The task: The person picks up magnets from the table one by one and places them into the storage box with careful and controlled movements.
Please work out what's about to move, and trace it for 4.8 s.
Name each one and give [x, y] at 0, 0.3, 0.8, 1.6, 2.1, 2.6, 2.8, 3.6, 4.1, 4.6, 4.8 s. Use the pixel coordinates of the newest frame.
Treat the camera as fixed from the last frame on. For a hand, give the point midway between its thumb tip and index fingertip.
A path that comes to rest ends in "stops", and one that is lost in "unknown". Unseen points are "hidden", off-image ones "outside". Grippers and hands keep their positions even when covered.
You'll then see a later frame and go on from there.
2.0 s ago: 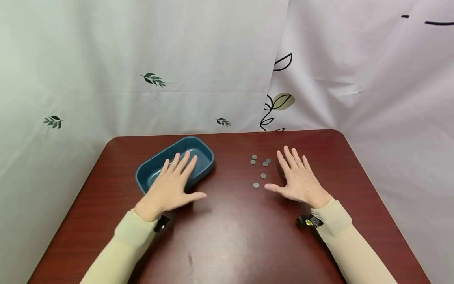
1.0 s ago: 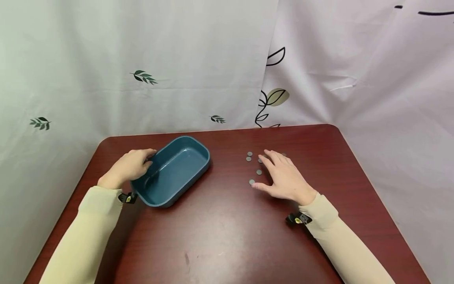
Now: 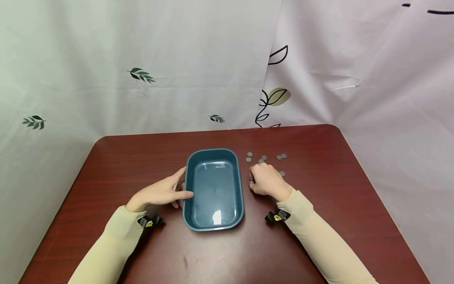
teal plastic storage box: [214, 189] [217, 188] [218, 188] [221, 194] stops
small gray disc magnet: [251, 183] [252, 183] [256, 180] [233, 169] [227, 175] stops
left hand: [189, 180] [193, 175] [192, 174] [197, 182] [198, 185] [198, 186] [198, 186] [198, 186] [198, 184] stops
right hand: [252, 183] [252, 186] [254, 182] [228, 172] [222, 178] [223, 179] [223, 179] [222, 180] [220, 179] stops

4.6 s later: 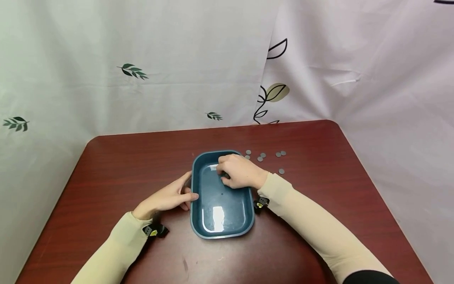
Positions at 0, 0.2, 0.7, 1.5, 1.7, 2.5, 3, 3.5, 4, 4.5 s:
small gray disc magnet: [282, 171] [282, 171] [282, 171] hidden hidden [282, 173] [282, 175] [271, 174] [254, 173] [229, 173]
right hand: [216, 178] [216, 177] [224, 175] [260, 168] [267, 170] [281, 176] [280, 178] [269, 177] [251, 175] [225, 177]

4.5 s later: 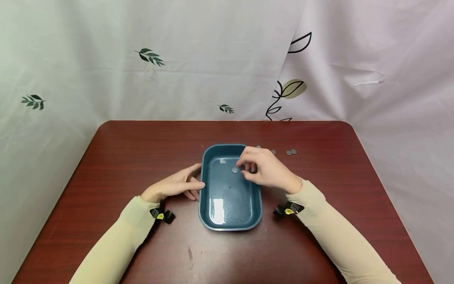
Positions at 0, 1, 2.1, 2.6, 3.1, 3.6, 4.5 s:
small gray disc magnet: [242, 168] [235, 181] [236, 182] [236, 182] hidden hidden [236, 182]
right hand: [237, 172] [228, 184] [230, 184] [228, 185] [224, 184] [223, 187] [250, 169]

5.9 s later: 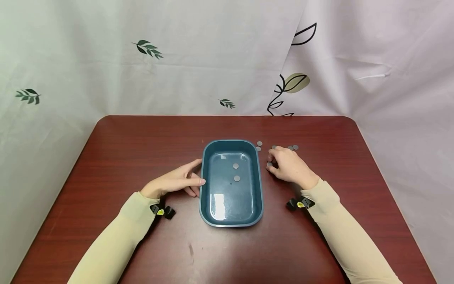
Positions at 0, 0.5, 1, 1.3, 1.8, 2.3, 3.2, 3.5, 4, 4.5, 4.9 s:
small gray disc magnet: [269, 164] [271, 166] [271, 164] [267, 163] [249, 165] [239, 169] hidden hidden hidden hidden hidden
right hand: [268, 166] [271, 169] [270, 166] [265, 166] [245, 169] [234, 172] [237, 176] [236, 176] [235, 175] stops

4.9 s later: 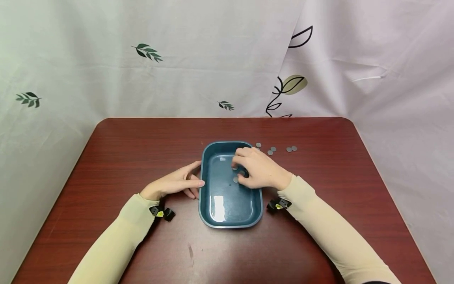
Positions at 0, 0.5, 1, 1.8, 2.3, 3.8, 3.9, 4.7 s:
small gray disc magnet: [294, 148] [294, 148] [294, 148] [294, 148] [294, 148] [299, 163] [299, 164] [300, 174]
small gray disc magnet: [289, 149] [289, 149] [289, 149] [289, 149] [289, 149] [294, 164] [293, 166] [290, 171]
right hand: [233, 174] [232, 172] [249, 161] [281, 151] [291, 151] [298, 165] [298, 167] [299, 177]

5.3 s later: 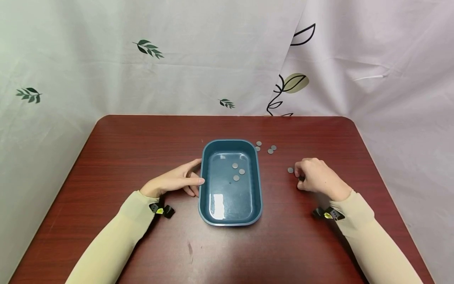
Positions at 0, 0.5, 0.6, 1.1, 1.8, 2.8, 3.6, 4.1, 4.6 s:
small gray disc magnet: [302, 179] [292, 179] [288, 180] [271, 175] [242, 184] hidden hidden hidden hidden
right hand: [301, 182] [292, 181] [287, 181] [269, 179] [237, 188] [238, 192] [237, 192] stops

